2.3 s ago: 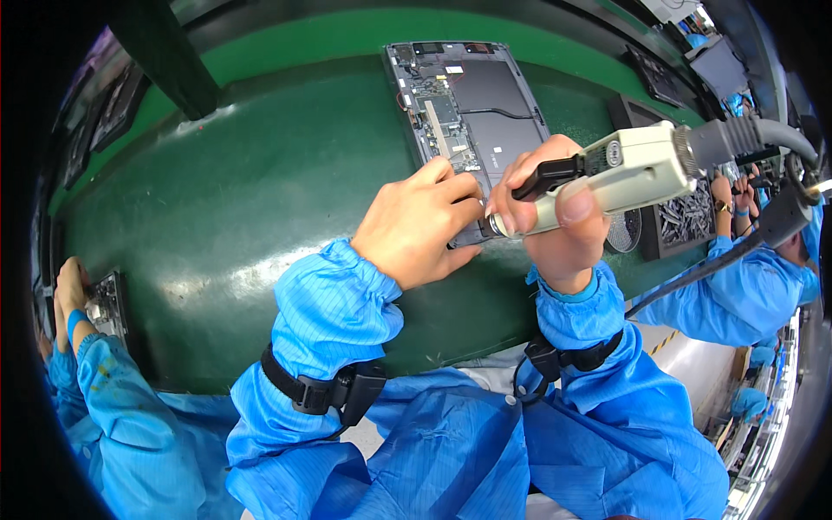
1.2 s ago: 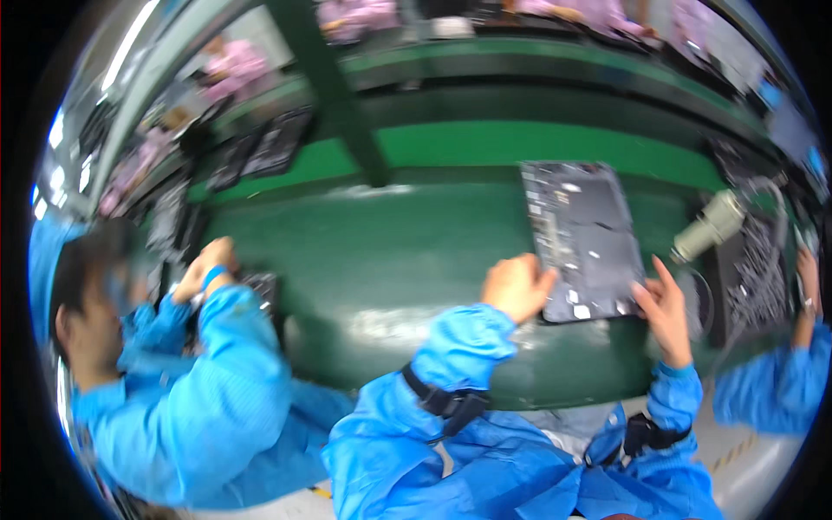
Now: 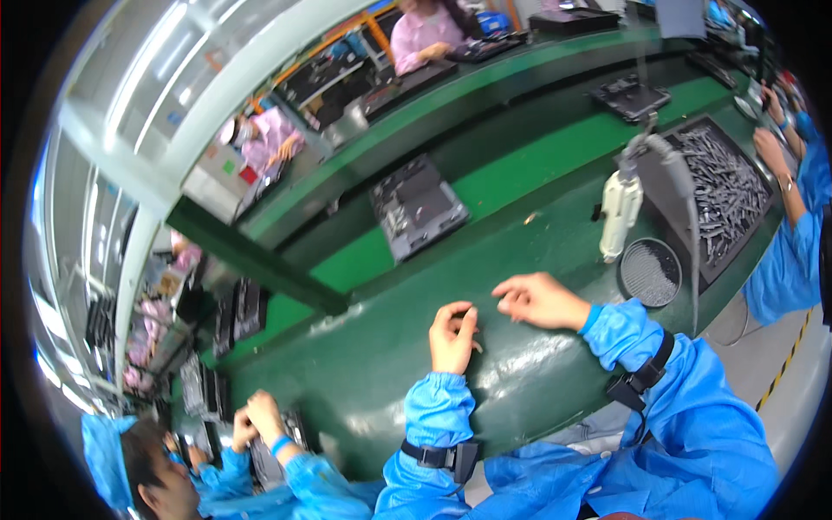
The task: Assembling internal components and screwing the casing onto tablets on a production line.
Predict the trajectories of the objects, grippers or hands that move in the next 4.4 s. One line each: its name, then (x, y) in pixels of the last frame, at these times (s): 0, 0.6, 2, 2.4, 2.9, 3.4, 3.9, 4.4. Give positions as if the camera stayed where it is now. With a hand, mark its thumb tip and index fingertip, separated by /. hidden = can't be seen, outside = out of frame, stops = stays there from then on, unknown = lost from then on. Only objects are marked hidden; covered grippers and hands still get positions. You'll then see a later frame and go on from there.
left hand: (472, 311)/(469, 305) (433, 255)/(428, 248) (516, 298)/(487, 256) (531, 326)/(537, 319) (531, 352)/(560, 287) (478, 474)/(571, 424) (582, 404)/(673, 330) (627, 341)/(662, 274)
right hand: (502, 307)/(496, 296) (489, 324)/(484, 313) (496, 355)/(480, 276) (501, 401)/(471, 311) (590, 389)/(491, 331) (594, 401)/(541, 430) (453, 449)/(465, 417) (530, 435)/(473, 418)

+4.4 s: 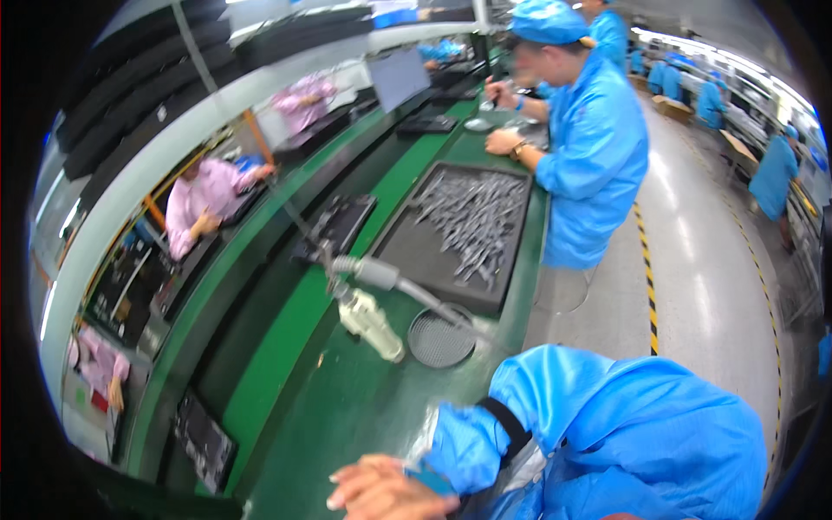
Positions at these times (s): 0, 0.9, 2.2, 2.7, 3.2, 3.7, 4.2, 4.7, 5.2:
open grey tablet chassis: (335, 227) (335, 227) (271, 278) (317, 260) (302, 290) (302, 396) (314, 415) (339, 405) (339, 405)
small black wired speaker module: hidden hidden hidden hidden hidden (298, 403) (298, 403) (298, 403) (362, 391)
left hand: (468, 394)/(460, 322) (307, 418)/(310, 435) (304, 291)/(290, 313) (318, 293)/(305, 309) (280, 316)/(275, 336) (318, 444)/(326, 445) (293, 462)/(288, 466) (348, 454)/(332, 452) (343, 458)/(331, 451)
right hand: outside (333, 401)/(340, 385) (309, 369)/(302, 366) (354, 404)/(346, 399) (334, 426)/(327, 419) (351, 433)/(343, 406) (365, 414)/(352, 375) (371, 388)/(357, 376) (354, 398)/(346, 388)

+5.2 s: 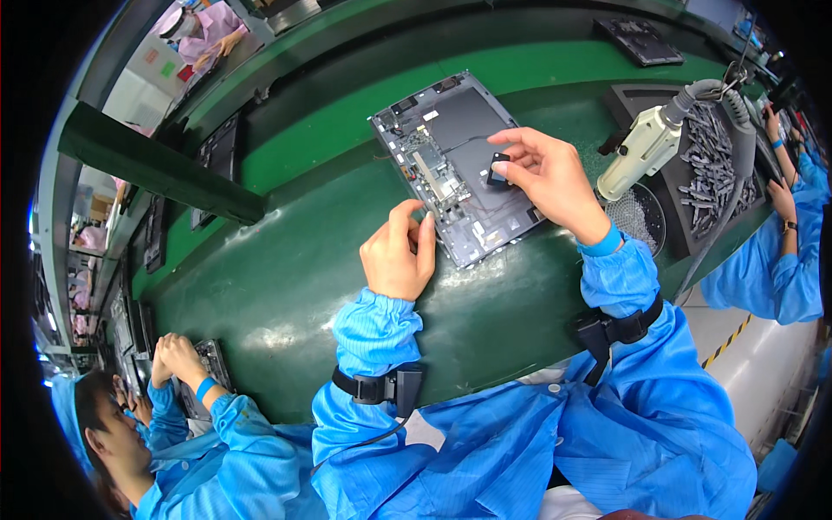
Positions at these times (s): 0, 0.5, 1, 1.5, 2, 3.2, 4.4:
cream electric screwdriver: (640, 152) (640, 152) (640, 152) (640, 152) (673, 146) (660, 145) (583, 144)
small black wired speaker module: (499, 170) (493, 238) (488, 242) hidden hidden hidden hidden
left hand: (422, 219)/(417, 203) (433, 225)/(431, 205) (488, 263)/(487, 233) (474, 259)/(483, 240) (465, 248)/(468, 231) (464, 256)/(473, 234) unknown
right hand: (497, 170)/(495, 153) (505, 227)/(500, 220) (506, 225)/(500, 223) (602, 166)/(613, 157) (644, 129)/(626, 127) (634, 126)/(621, 131) (574, 133)/(522, 149)

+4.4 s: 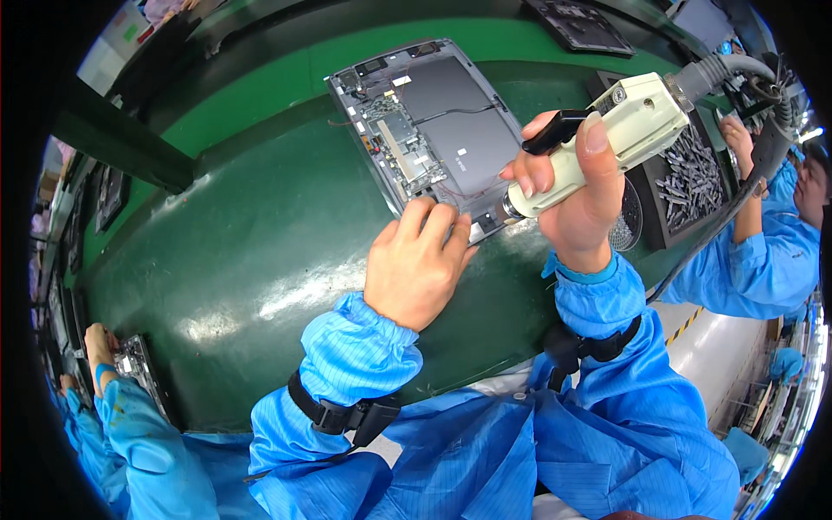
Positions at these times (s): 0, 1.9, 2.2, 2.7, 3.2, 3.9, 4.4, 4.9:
cream electric screwdriver: (611, 136) (643, 149) (643, 149) (643, 149) (643, 149) (691, 174) (688, 167) (682, 159)
right hand: (603, 123)/(526, 128) (599, 185)/(607, 164) (501, 231)/(501, 205) (489, 187)/(475, 180) (582, 199)/(575, 208) (662, 148)/(650, 149) (660, 137)/(648, 131) (650, 128)/(646, 134)

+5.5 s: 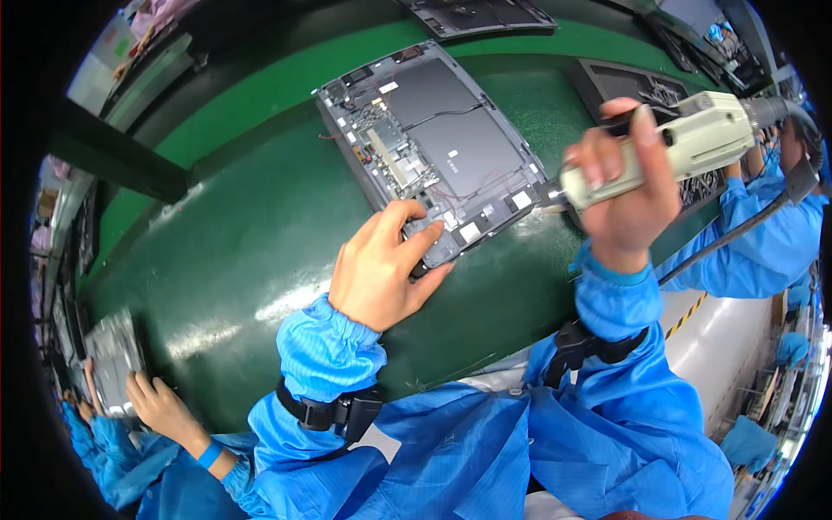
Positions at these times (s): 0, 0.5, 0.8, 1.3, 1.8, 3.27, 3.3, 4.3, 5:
cream electric screwdriver: (663, 149) (563, 152) (559, 158) (597, 136) (600, 138) (605, 157) (603, 159) (633, 106) (633, 106)
open grey tablet chassis: (478, 13) (478, 13) (478, 13) (478, 13) (478, 13) (478, 13) (478, 13) (478, 13) (388, 20)
left hand: (437, 267)/(436, 228) (445, 266)/(445, 226) (446, 264)/(446, 227) (445, 263)/(445, 226) (445, 264)/(462, 233) (452, 262)/(470, 235) (453, 261)/(471, 235) (368, 234)/(333, 169) (338, 35)/(311, 53)
right hand: (643, 123)/(604, 102) (511, 141)/(490, 130) (512, 145)/(483, 145) (691, 166)/(560, 91) (670, 147)/(539, 105) (675, 166)/(532, 150) (669, 169)/(530, 156) (507, 180)/(526, 166) (485, 216)/(497, 234)

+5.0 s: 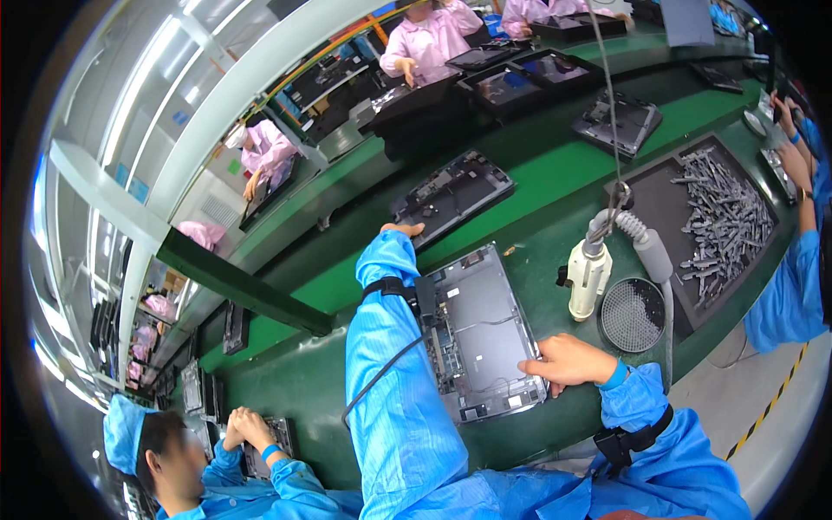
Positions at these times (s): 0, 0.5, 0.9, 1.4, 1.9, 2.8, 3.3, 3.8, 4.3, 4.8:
open grey tablet chassis: (478, 335) (450, 337) (424, 311) (385, 274) stops
open grey tablet chassis: (451, 199) (410, 193) (379, 273) (483, 347) stops
small black wired speaker module: hidden hidden hidden (479, 354) (499, 348) (517, 365) (502, 398) (481, 410) (490, 413) (502, 410)
left hand: (420, 215)/(405, 228) (371, 207)/(383, 213) (349, 314)/(368, 305) (546, 430)/(554, 413) (444, 338)/(438, 341) (483, 398)/(477, 385) (503, 411)/(483, 392) (476, 418)/(467, 406) (494, 419)/(485, 404) (480, 389)/(478, 383)
right hand: (523, 364)/(543, 370) (507, 366)/(504, 350) (455, 238)/(446, 240) (509, 330)/(498, 294) (503, 350)/(498, 339) (523, 348)/(524, 342) (507, 382)/(504, 376) (519, 388)/(523, 377) (506, 410)/(506, 400) (514, 398)/(508, 395)

